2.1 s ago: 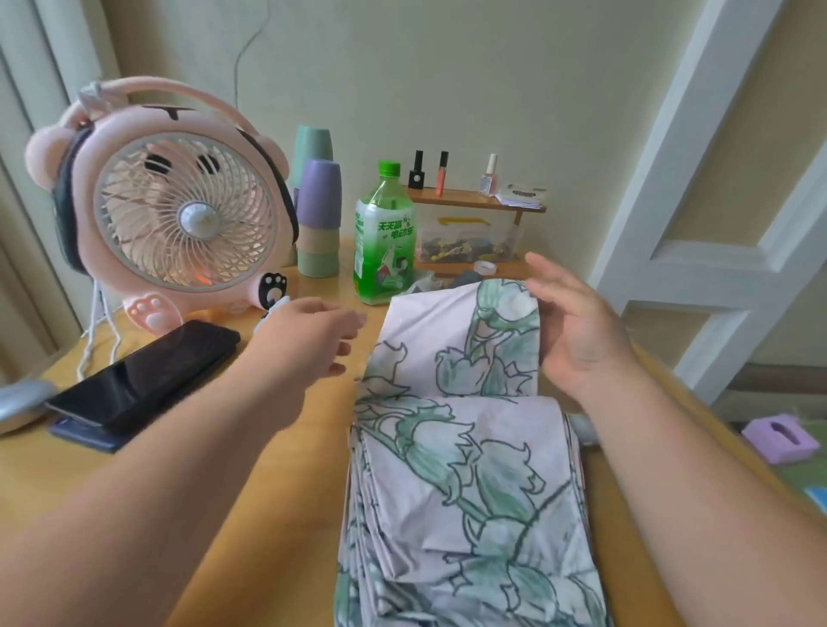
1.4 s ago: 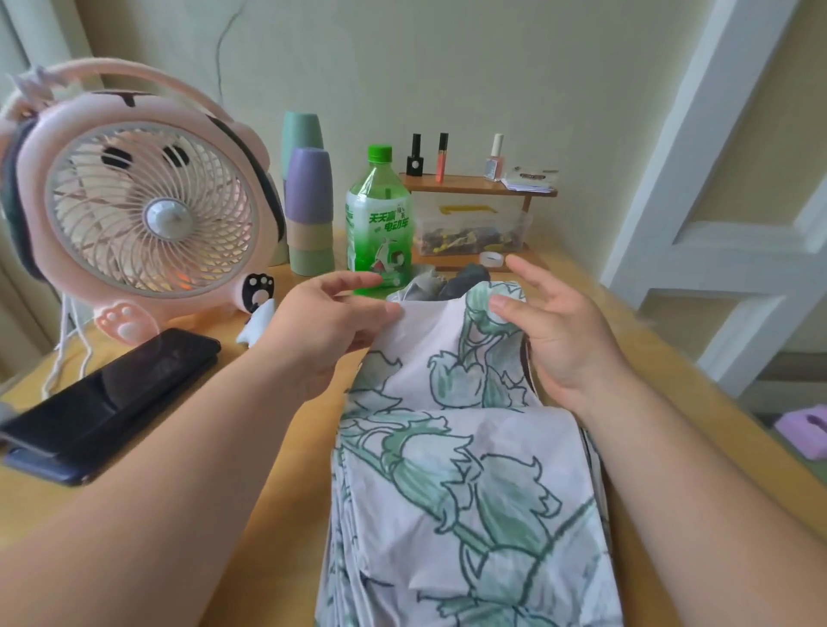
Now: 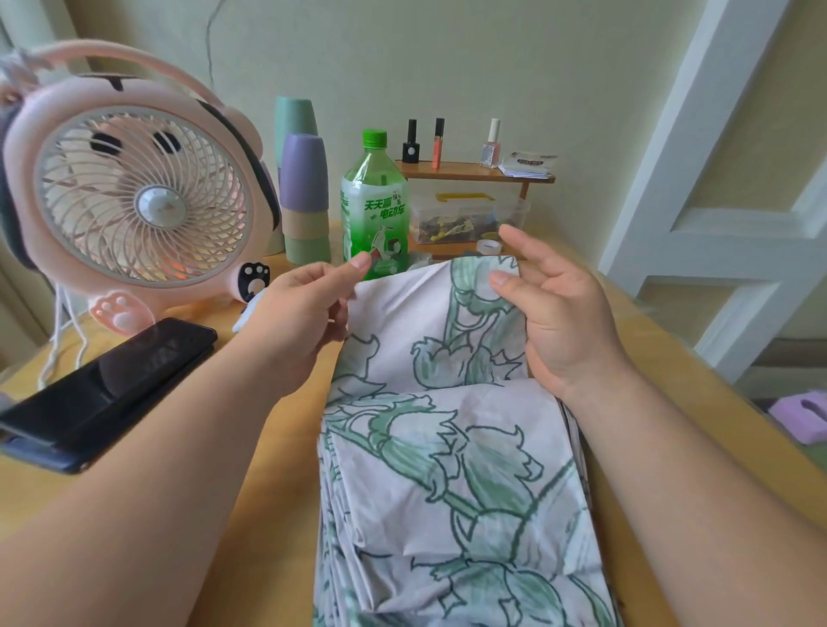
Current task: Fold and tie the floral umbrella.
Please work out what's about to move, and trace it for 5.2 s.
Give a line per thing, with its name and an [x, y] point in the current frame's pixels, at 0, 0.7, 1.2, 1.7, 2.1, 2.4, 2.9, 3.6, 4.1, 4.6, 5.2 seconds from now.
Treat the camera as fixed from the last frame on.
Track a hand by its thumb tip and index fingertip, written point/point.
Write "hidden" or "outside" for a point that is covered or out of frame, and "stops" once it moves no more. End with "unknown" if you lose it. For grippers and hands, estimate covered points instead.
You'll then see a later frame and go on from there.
white and green floral umbrella: [452, 447] [452, 447] [454, 449] [452, 446] [450, 445] [449, 447] [465, 513] [467, 561] [478, 559] [483, 549] [517, 371]
left hand: [372, 261]/[352, 293] [384, 286]/[370, 304] [382, 296]/[396, 316] [377, 289]/[377, 290] [366, 286]/[361, 268] [371, 285]/[353, 290] [418, 410]/[420, 355] [436, 423]/[458, 351] [495, 492]/[510, 393] [531, 539]/[459, 450] [447, 441]/[467, 423]
right hand: [492, 280]/[500, 229] [495, 284]/[504, 230] [491, 286]/[498, 235] [515, 274]/[523, 234] [513, 266]/[536, 226] [514, 269]/[532, 238] [491, 372]/[496, 368] [564, 553]/[538, 569] [547, 432]/[508, 393] [531, 480]/[537, 411] [595, 437]/[606, 432]

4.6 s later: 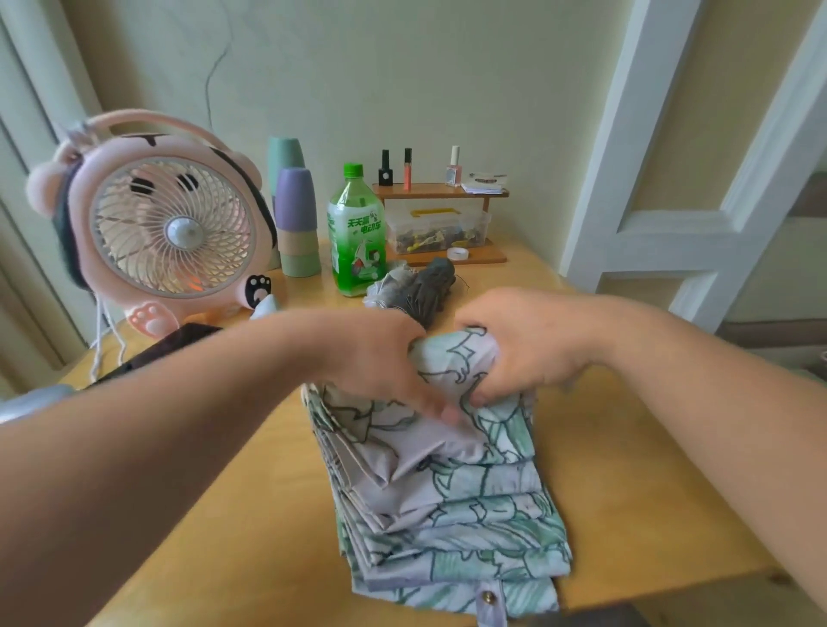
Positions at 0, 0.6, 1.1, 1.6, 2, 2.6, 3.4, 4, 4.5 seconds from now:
white and green floral umbrella: [437, 446] [451, 325] [439, 404] [422, 421] [416, 425] [448, 353] [429, 359] [442, 378] [435, 425]
left hand: [461, 425]/[419, 385] [407, 371]/[420, 360] [389, 487]/[408, 465] [415, 498]/[409, 443] [402, 495]/[411, 457] [420, 364]/[418, 359] [422, 360]/[406, 333] [395, 412]/[400, 388] [404, 509]/[408, 477]
right hand: [470, 403]/[472, 357] [511, 369]/[509, 359] [501, 495]/[472, 449] [450, 511]/[448, 450] [439, 512]/[457, 455] [470, 381]/[460, 350] [424, 349]/[463, 306] [496, 442]/[487, 396] [471, 526]/[470, 455]

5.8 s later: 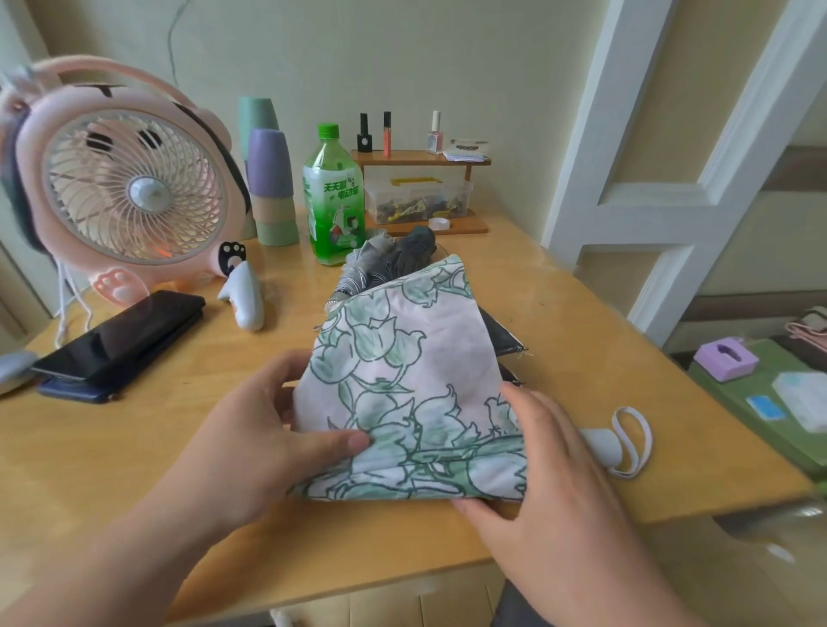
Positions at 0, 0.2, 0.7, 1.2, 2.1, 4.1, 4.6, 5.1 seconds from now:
white and green floral umbrella: [413, 407] [407, 400] [418, 406] [418, 402] [449, 395] [451, 304] [424, 326] [400, 369]
left hand: [370, 451]/[348, 362] [370, 493]/[331, 371] [486, 589]/[439, 464] [475, 548]/[439, 466] [473, 467]/[441, 387] [427, 283]/[435, 299] [401, 292]/[385, 308] [374, 346]/[361, 315]
right hand: [444, 508]/[488, 387] [451, 503]/[490, 405] [471, 495]/[508, 403] [559, 345]/[552, 328] [535, 415]/[532, 388] unknown

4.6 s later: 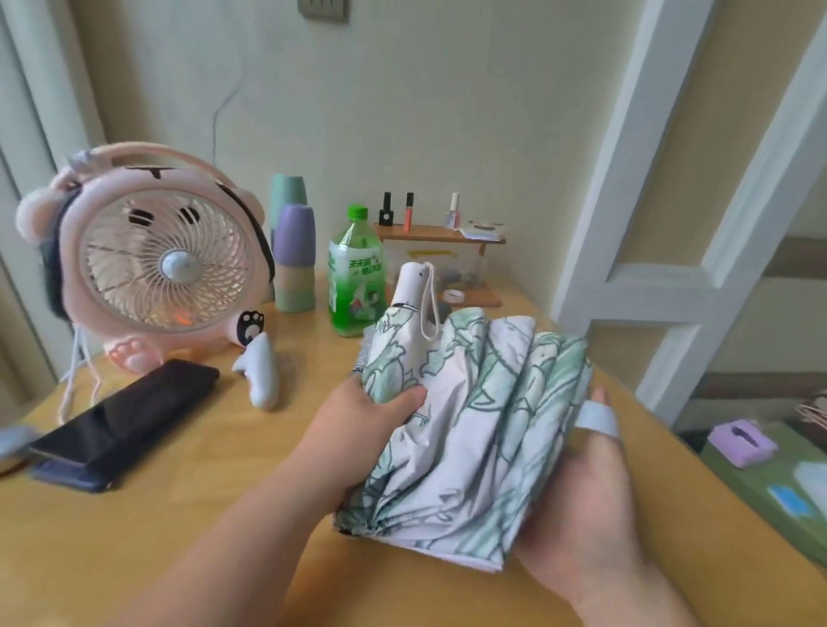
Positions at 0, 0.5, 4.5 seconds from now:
white and green floral umbrella: [455, 427] [430, 477] [382, 438]
left hand: [431, 389]/[410, 399] [400, 444]/[385, 406] [382, 424]/[397, 396]
right hand: [556, 373]/[457, 361] [547, 576]/[566, 433] [468, 392]/[430, 371]

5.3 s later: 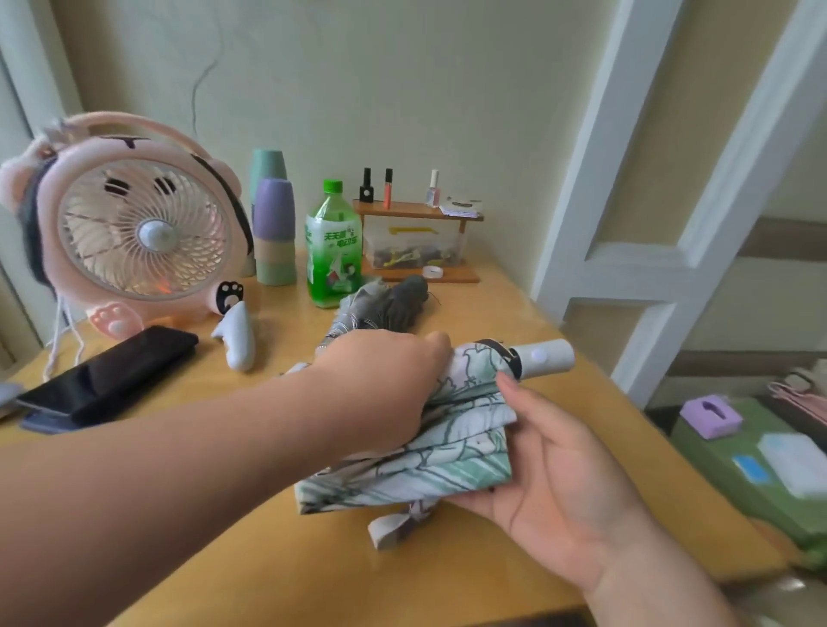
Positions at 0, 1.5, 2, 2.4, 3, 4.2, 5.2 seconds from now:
white and green floral umbrella: [437, 420] [410, 403] [404, 383] [439, 323] [420, 440] [425, 494] [433, 531]
left hand: [399, 381]/[421, 358] [404, 437]/[379, 395] [380, 397]/[359, 376] [410, 312]/[410, 310] [398, 444]/[406, 409] [416, 520]/[379, 475] [406, 553]/[394, 492]
right hand: [491, 379]/[433, 386] [448, 396]/[464, 386] [442, 368]/[433, 361] [477, 333]/[464, 280] [427, 465]/[454, 349] [406, 490]/[435, 447] [420, 439]/[451, 477]

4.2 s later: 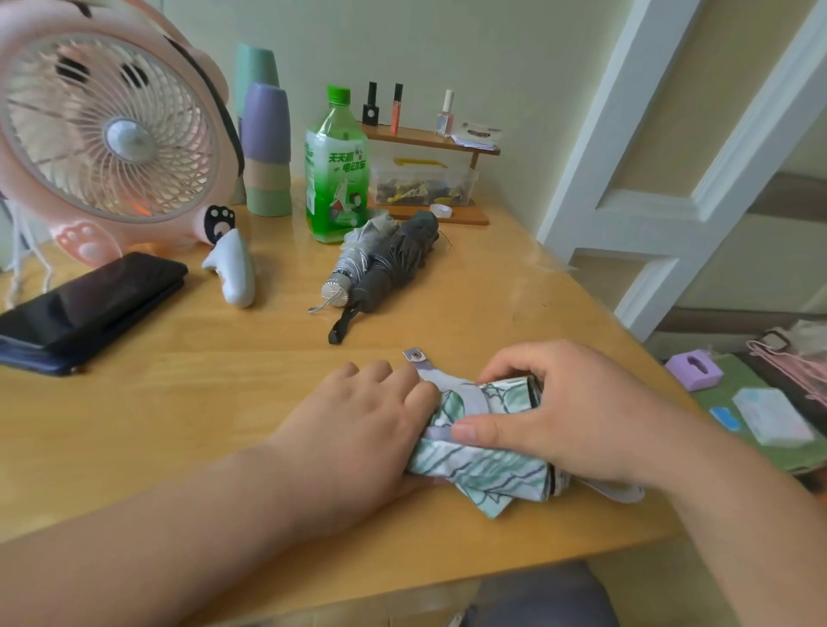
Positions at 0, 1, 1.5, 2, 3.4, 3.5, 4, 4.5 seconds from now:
white and green floral umbrella: [459, 440] [467, 477] [471, 370] [444, 398] [451, 393] [458, 411] [447, 421] [452, 372]
left hand: [446, 465]/[403, 419] [441, 499]/[425, 437] [439, 370]/[437, 331] [443, 416]/[425, 380] [454, 404]/[444, 362] [471, 443]/[423, 386] [461, 442]/[440, 395] [461, 413]/[413, 354]
right hand: [449, 437]/[471, 391] [451, 383]/[484, 423] [480, 322]/[476, 338] [491, 351]/[466, 368] [452, 363]/[448, 369] [444, 379]/[448, 381] [443, 388]/[480, 416] [449, 336]/[449, 351]

